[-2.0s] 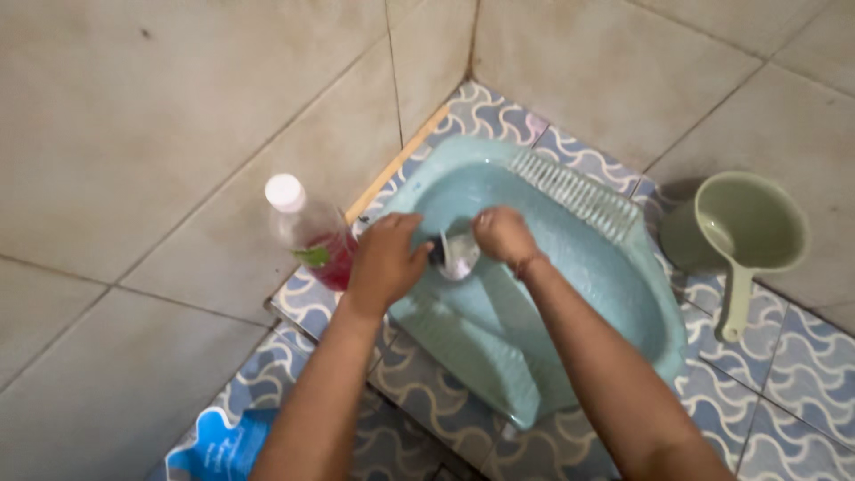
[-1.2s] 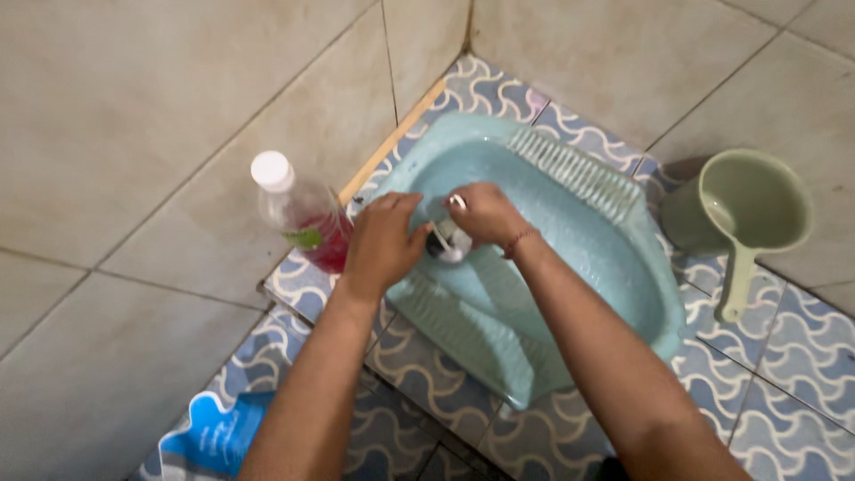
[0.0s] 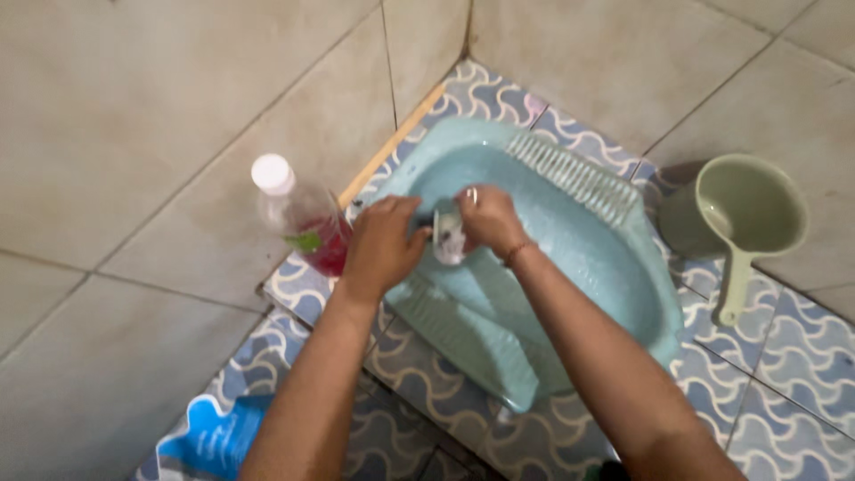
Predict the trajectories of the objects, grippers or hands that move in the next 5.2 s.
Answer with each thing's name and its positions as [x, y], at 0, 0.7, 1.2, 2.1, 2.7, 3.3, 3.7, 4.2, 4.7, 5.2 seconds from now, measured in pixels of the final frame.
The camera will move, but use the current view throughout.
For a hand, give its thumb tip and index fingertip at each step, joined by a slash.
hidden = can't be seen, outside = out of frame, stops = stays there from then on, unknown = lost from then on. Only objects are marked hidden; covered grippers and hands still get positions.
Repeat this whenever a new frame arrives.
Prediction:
white scrub brush with dark bristles: [450, 220] [450, 215] [454, 231] [450, 241] [452, 229] [483, 210] [489, 212] [488, 201] [493, 222] [510, 213]
left hand: [427, 231]/[418, 202] [426, 229]/[416, 203] [426, 234]/[416, 202] [429, 231]/[419, 200] [431, 234]/[424, 203] [427, 232]/[420, 201] [429, 232]/[422, 200] [426, 234]/[421, 206] [433, 236]/[428, 208] [471, 241]/[469, 212]
right hand: [468, 199]/[458, 210] [463, 201]/[459, 211] [460, 217]/[461, 222] [458, 227]/[458, 240] [470, 204]/[459, 215] [532, 193]/[520, 192] [501, 196]/[512, 194] [494, 197]/[504, 205] [499, 216]/[512, 218] [521, 208]/[530, 208]

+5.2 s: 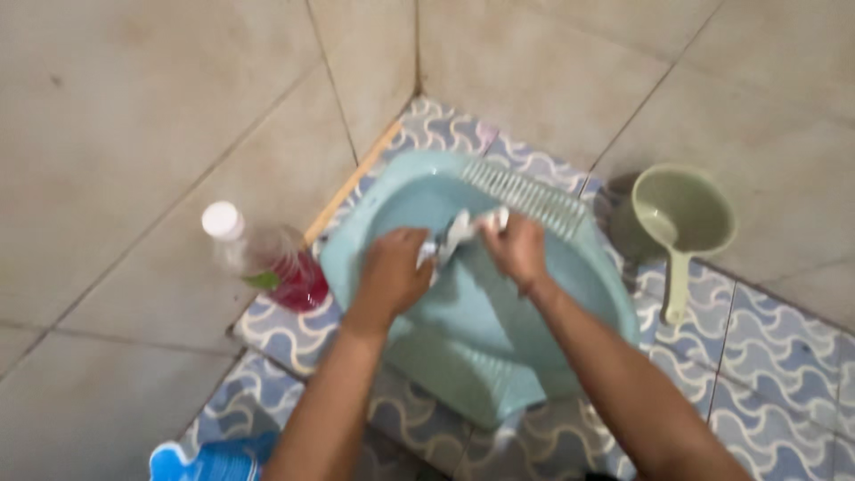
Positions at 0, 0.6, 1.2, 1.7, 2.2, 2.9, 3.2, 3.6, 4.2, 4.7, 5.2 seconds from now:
white scrub brush with dark bristles: [470, 228] [499, 243] [493, 250] [493, 254] [462, 272] [456, 267] [467, 234] [451, 259] [439, 268] [482, 230] [469, 251]
left hand: [433, 258]/[429, 231] [474, 253]/[472, 218] [466, 252]/[462, 222] [478, 283]/[489, 246] [478, 279]/[479, 269] [430, 255]/[427, 230] [418, 260]/[414, 236] [402, 260]/[398, 234] [415, 262]/[412, 236] [418, 260]/[415, 234] [419, 256]/[420, 233]
right hand: [480, 223]/[490, 222] [520, 234]/[527, 249] [530, 247]/[527, 247] [492, 252]/[498, 262] [490, 277]/[491, 255] [471, 288]/[470, 281] [473, 254]/[467, 243] [461, 281]/[453, 267] [449, 291]/[451, 285] [479, 251]/[494, 249] [472, 271]/[483, 260]

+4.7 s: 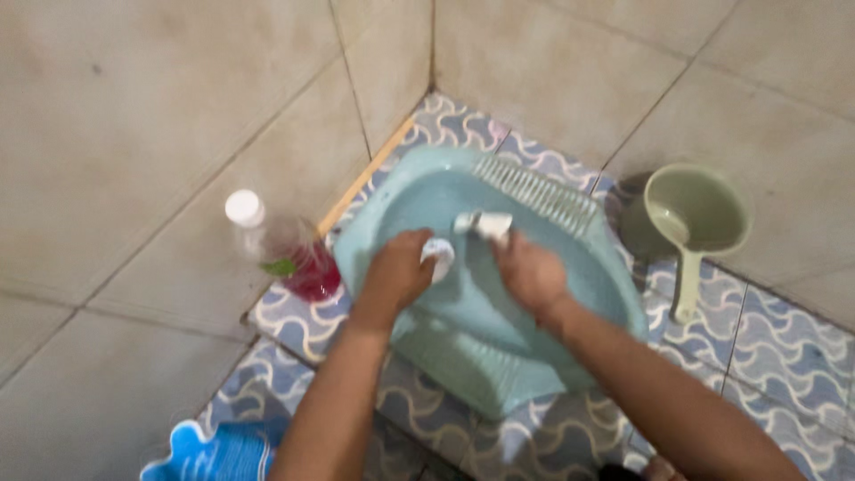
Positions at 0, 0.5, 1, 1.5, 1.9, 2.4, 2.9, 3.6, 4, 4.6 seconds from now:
white scrub brush with dark bristles: [496, 230] [482, 250] [487, 273] [517, 235] [491, 279] [515, 244] [505, 261] [477, 215] [475, 217] [457, 206]
right hand: [493, 250]/[507, 248] [485, 270]/[496, 259] [501, 299]/[489, 278] [542, 282]/[523, 247] [526, 316]/[495, 284] [544, 289]/[524, 252] [539, 308]/[514, 270] [502, 232]/[525, 229] [508, 244]/[521, 240] [490, 227]/[503, 227]

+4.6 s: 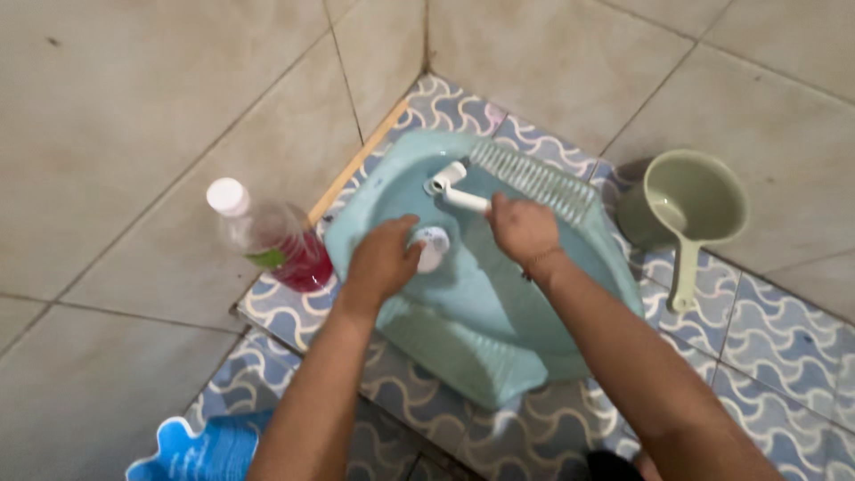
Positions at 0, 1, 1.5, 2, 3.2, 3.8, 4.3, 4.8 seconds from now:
white scrub brush with dark bristles: [457, 195] [447, 186] [483, 204] [413, 227] [409, 257] [417, 270] [416, 257] [401, 247]
left hand: [420, 244]/[416, 217] [375, 218]/[368, 196] [388, 222]/[378, 198] [381, 215]/[372, 191] [378, 198]/[366, 169] [372, 191]/[357, 163] [370, 191]/[356, 163] [356, 198]/[342, 171]
right hand: [491, 216]/[503, 215] [472, 177]/[487, 183] [501, 206]/[513, 216] [423, 185]/[430, 193] [401, 248]/[414, 251] [404, 261]/[416, 261] [416, 223]/[427, 233] [396, 220]/[405, 228]

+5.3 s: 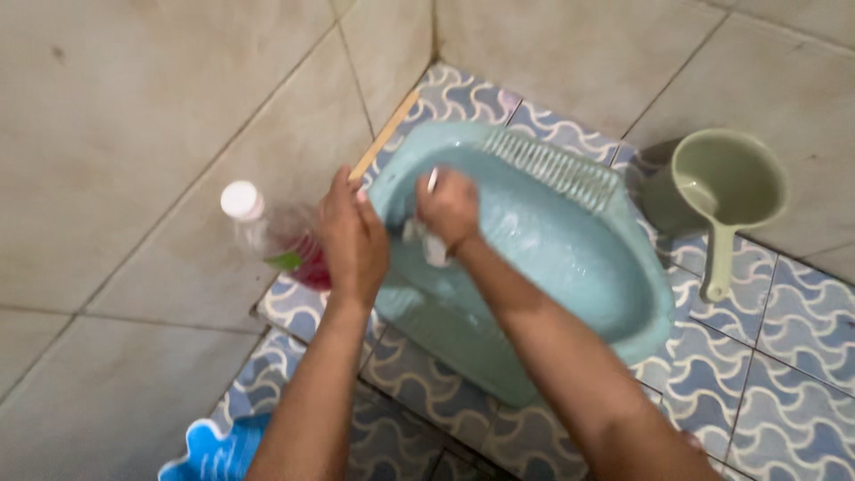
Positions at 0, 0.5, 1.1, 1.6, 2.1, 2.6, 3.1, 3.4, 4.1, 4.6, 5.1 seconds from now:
white scrub brush with dark bristles: [421, 216] [420, 198] [513, 268] [521, 218] [497, 282] [484, 291] [510, 269] [502, 297] [517, 294] [522, 276] [532, 217]
left hand: [363, 197]/[347, 170] [387, 203]/[382, 176] [470, 217]/[465, 190] [491, 219]/[487, 193] [462, 223]/[457, 196] [465, 226]/[461, 198] [472, 232]/[470, 204] [471, 227]/[469, 199] [475, 230]/[474, 203] stops
right hand: [421, 187]/[426, 181] [426, 160]/[427, 173] [543, 278]/[543, 271] [548, 261]/[533, 233] [521, 316]/[515, 285] [515, 327]/[497, 296] [537, 311]/[526, 275] [534, 338]/[514, 294] [552, 339]/[536, 290] [558, 315]/[535, 270] [546, 260]/[562, 260]

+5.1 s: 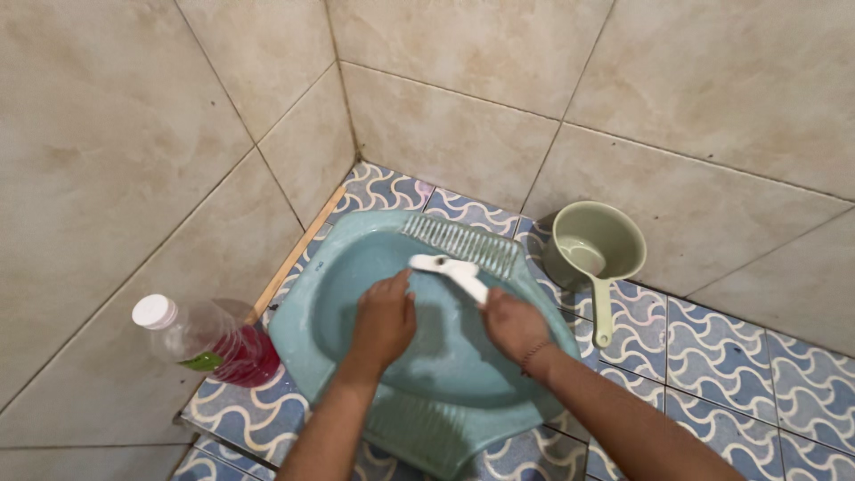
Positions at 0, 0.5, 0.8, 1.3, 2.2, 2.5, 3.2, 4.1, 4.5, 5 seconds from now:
white scrub brush with dark bristles: [464, 274] [445, 324] [432, 268] [452, 238] [358, 273] [397, 306] [398, 269] [423, 293] [431, 305] [439, 288]
left hand: [411, 296]/[408, 272] [400, 293]/[396, 267] [389, 293]/[384, 268] [373, 297]/[368, 272] [335, 297]/[330, 272] [324, 294]/[318, 269] [329, 298]/[322, 271] [359, 294]/[352, 266] [374, 291]/[368, 264] [393, 287]/[388, 261]
right hand: [480, 313]/[495, 311] [465, 351]/[473, 348] [470, 298]/[473, 291] [447, 272]/[462, 273] [370, 311]/[385, 310] [397, 318]/[398, 328] [422, 275]/[424, 268] [442, 296]/[451, 295] [454, 305]/[462, 302] [459, 303]/[479, 311]

